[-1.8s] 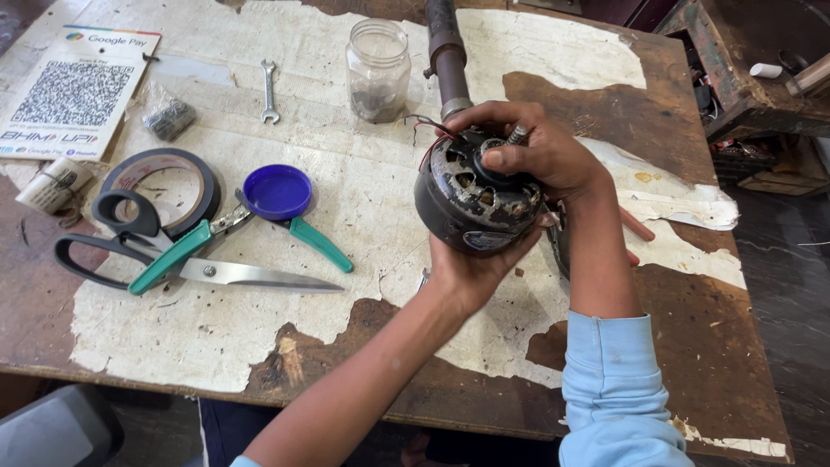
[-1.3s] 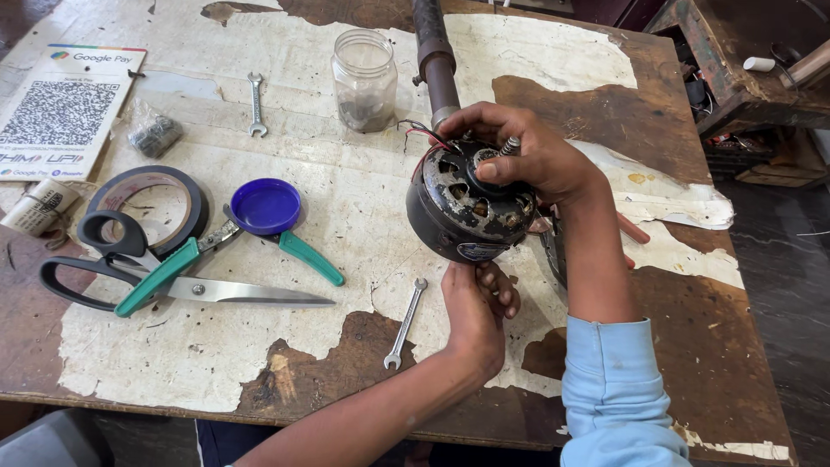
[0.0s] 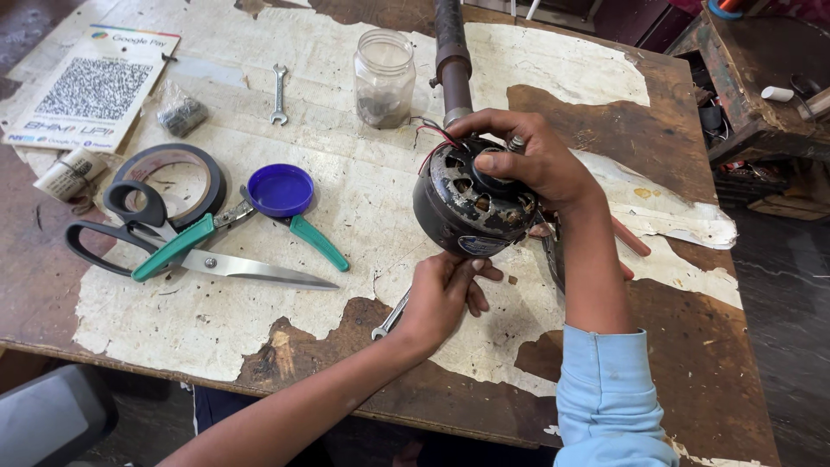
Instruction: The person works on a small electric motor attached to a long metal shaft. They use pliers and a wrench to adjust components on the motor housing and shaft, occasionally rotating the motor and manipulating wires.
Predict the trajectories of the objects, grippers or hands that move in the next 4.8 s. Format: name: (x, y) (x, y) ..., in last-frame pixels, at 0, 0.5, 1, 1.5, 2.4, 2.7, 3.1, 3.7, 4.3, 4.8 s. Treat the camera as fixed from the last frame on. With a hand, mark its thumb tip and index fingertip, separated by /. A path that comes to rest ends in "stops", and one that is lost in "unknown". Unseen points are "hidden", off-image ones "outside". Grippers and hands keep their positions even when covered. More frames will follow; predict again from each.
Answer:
pink-handled pliers with black tape: (554, 257) (554, 257) (554, 257) (554, 257) (554, 257) (554, 257) (554, 257) (644, 160) (608, 157) (611, 156)
left hand: (478, 259)/(493, 263) (488, 266)/(488, 264) (475, 263)/(489, 259) (476, 260)/(488, 257) (460, 219)/(500, 253) (453, 217)/(496, 246) (447, 222)/(497, 253) (445, 219)/(487, 251) (442, 218)/(481, 249) (449, 220)/(486, 253)
right hand: (483, 165)/(454, 137) (480, 170)/(453, 143) (485, 171)/(456, 141) (482, 170)/(455, 138) (457, 149)/(443, 132) (473, 141)/(450, 115) (537, 140)/(559, 136) (729, 89)/(766, 51) outside outside

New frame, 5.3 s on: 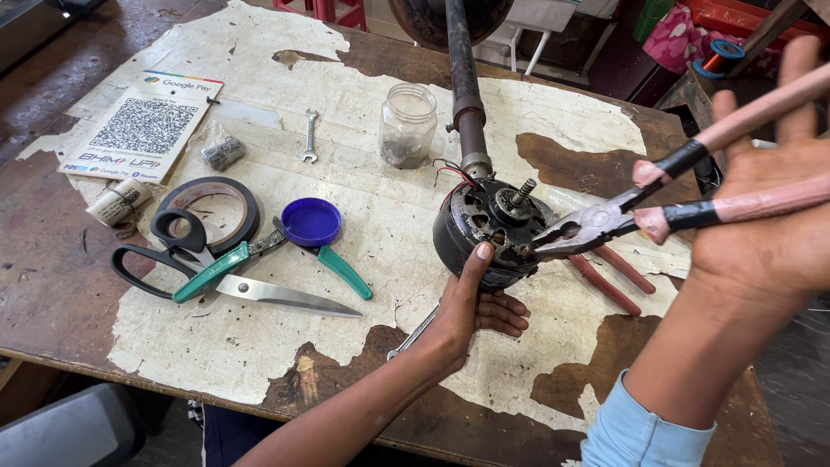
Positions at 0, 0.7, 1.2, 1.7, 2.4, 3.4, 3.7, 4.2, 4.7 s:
black electric motor on a long metal shaft: (490, 233) (491, 234) (505, 238) (503, 233) (487, 230) (482, 224) (485, 223) (481, 219) (474, 218)
pink-handled pliers with black tape: (651, 200) (620, 196) (655, 250) (614, 268) (588, 267) (581, 265) (573, 264) (587, 271) (585, 284)
left hand: (482, 250)/(506, 284) (497, 251)/(501, 275) (525, 269)/(507, 312) (499, 279)/(469, 288) (449, 258)/(441, 280) (441, 249)/(438, 264) (442, 245)/(437, 264) (437, 245)/(435, 265) (431, 242)/(431, 262)
right hand: outside (752, 110)/(758, 71) (791, 208)/(777, 205) (686, 236)/(685, 237) (653, 231)/(697, 241) (581, 285)/(592, 259) (614, 292)/(582, 253) (644, 294)/(597, 253) (638, 309)/(608, 275)

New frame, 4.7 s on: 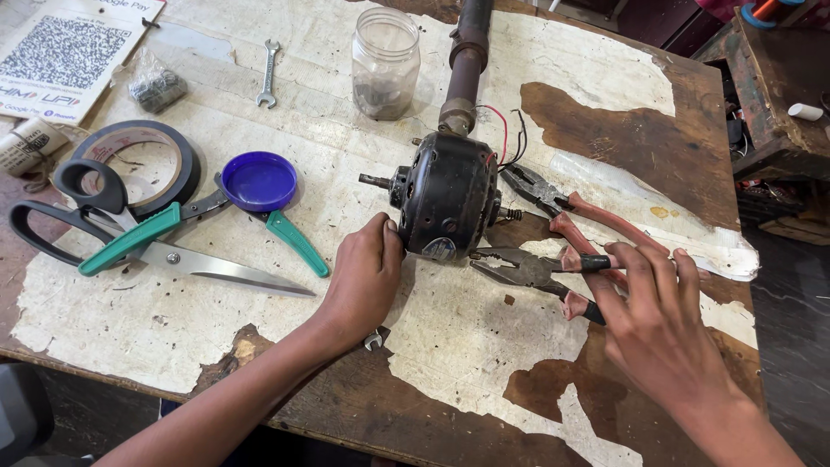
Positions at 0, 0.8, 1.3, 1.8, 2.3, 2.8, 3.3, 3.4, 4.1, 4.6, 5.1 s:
pink-handled pliers with black tape: (572, 280) (570, 305) (572, 292) (575, 290) (578, 289) (586, 287) (583, 286) (578, 285) (590, 300) (577, 287) (572, 286)
right hand: (629, 313)/(601, 271) (627, 344)/(590, 330) (621, 338)/(593, 290) (627, 316)/(591, 282) (618, 313)/(599, 286) (615, 305)/(608, 277) (624, 313)/(604, 276) (623, 313)/(602, 281) (640, 339)/(591, 292) (619, 332)/(589, 287) (608, 292)/(631, 256)

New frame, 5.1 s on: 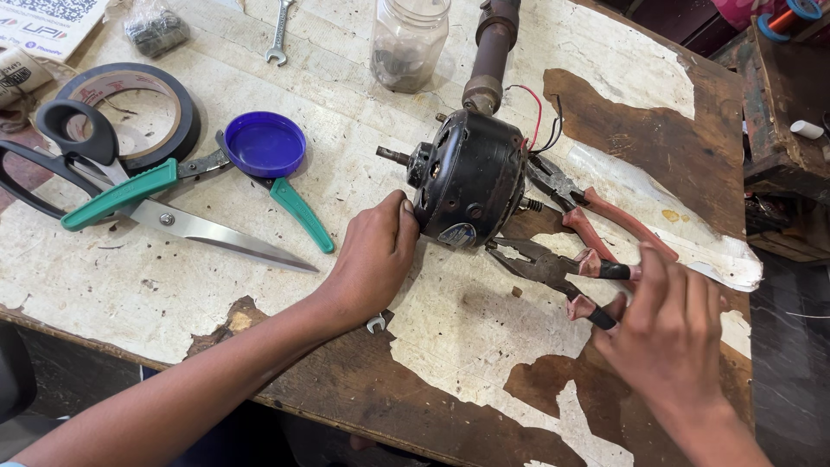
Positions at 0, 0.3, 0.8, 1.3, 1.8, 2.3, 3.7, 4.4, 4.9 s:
pink-handled pliers with black tape: (584, 284) (584, 287) (588, 315) (576, 293) (566, 293) (567, 293) (579, 292) (578, 272) (581, 284)
right hand: (620, 293)/(649, 258) (620, 322)/(629, 254) (610, 371)/(595, 310) (573, 332)/(628, 282) (563, 322)/(619, 291) (595, 331)/(592, 296) (601, 342)/(607, 301) (595, 309)/(601, 288) (597, 331)/(603, 292)

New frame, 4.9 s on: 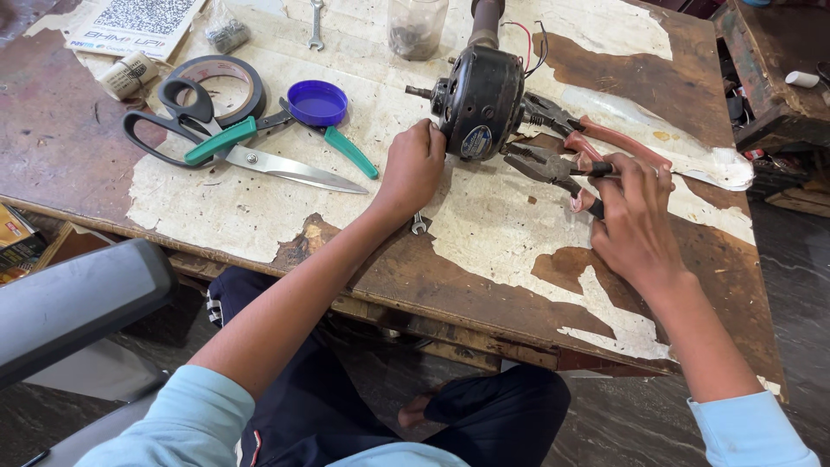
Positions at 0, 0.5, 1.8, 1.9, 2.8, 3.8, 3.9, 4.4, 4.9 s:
pink-handled pliers with black tape: (582, 179) (582, 180) (582, 191) (588, 191) (580, 176) (591, 194) (585, 190) (582, 188) (583, 200)
right hand: (600, 216)/(601, 180) (606, 214)/(603, 182) (581, 215)/(592, 196) (585, 220)/(592, 203) (590, 237)/(573, 214) (626, 236)/(593, 203) (619, 231)/(593, 196) (601, 224)/(617, 160) (611, 240)/(599, 207)

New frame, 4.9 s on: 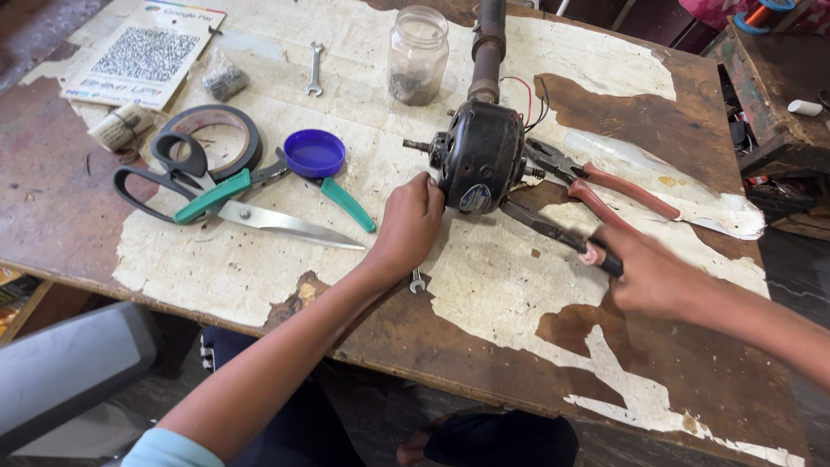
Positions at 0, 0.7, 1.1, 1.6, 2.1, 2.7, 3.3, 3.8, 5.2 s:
pink-handled pliers with black tape: (590, 250) (596, 228) (592, 239) (596, 236) (596, 242) (592, 245) (593, 225) (595, 231) (592, 244)
left hand: (435, 183)/(432, 195) (438, 184)/(434, 201) (438, 186)/(434, 200) (439, 187)/(434, 196) (437, 185)/(434, 193) (438, 184)/(434, 198) (436, 183)/(435, 199) (439, 183)/(435, 194) (483, 108)/(504, 107)
right hand: (621, 294)/(607, 257) (636, 261)/(639, 209) (627, 279)/(625, 221) (657, 273)/(600, 202) (651, 276)/(612, 294) (602, 283)/(625, 239) (615, 243)/(631, 205) (609, 252)/(609, 210) (604, 284)/(610, 234)

